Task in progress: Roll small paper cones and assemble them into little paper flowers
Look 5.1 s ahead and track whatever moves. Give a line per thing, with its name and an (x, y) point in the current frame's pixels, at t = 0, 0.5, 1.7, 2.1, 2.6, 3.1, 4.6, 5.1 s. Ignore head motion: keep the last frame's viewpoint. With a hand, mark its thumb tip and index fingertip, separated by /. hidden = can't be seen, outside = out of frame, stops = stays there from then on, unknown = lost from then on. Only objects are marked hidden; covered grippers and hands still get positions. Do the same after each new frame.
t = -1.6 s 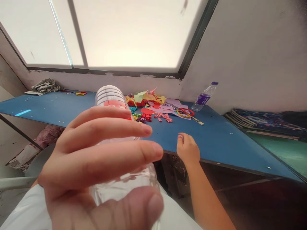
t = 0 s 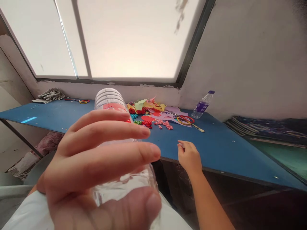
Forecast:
clear water bottle with red and white label: (120, 152) (118, 151) (118, 151) (117, 150) hidden hidden hidden (133, 185)
left hand: (119, 177)/(149, 149) (119, 177)/(151, 156) (141, 197)/(152, 150) (123, 183)/(152, 150) unknown

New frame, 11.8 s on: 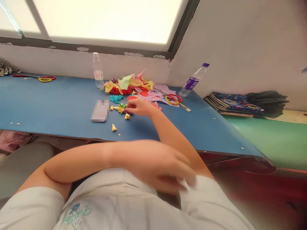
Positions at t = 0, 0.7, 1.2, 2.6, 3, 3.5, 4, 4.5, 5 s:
small yellow paper cone: (114, 128) (114, 128) (114, 128) (116, 122) (120, 103) stops
yellow paper cone cluster: (127, 116) (124, 111) (124, 105) (117, 95) (118, 102) stops
left hand: (168, 163)/(168, 169) (126, 111)/(122, 110) (128, 107)/(123, 105) (117, 95)/(113, 95) (120, 101)/(117, 99) (123, 101)/(119, 101) (123, 98)/(118, 101) stops
right hand: (127, 110)/(129, 110) (126, 114)/(126, 113) (121, 110)/(125, 106) (116, 124)/(116, 122) (116, 106)/(121, 103) (116, 104)/(122, 100) (116, 101)/(121, 100) (119, 101)/(120, 99) (116, 104)/(119, 103)

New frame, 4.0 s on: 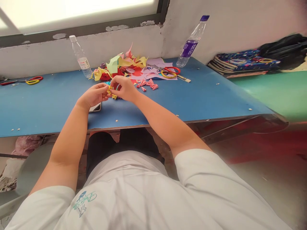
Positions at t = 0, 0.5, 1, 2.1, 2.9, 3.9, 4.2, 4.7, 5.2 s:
left hand: (111, 85)/(108, 89) (111, 86)/(107, 88) (110, 86)/(106, 88) (110, 85)/(107, 87) (112, 92)/(108, 90) (112, 91)/(110, 91) (113, 90)/(109, 91) (112, 91)/(109, 93) (115, 92)/(109, 94)
right hand: (106, 90)/(111, 87) (110, 89)/(110, 87) (107, 93)/(110, 91) (110, 88)/(111, 87) (111, 91)/(110, 88) (112, 91)/(111, 91) (110, 91)/(112, 91) (112, 90)/(111, 88) (113, 91)/(110, 88)

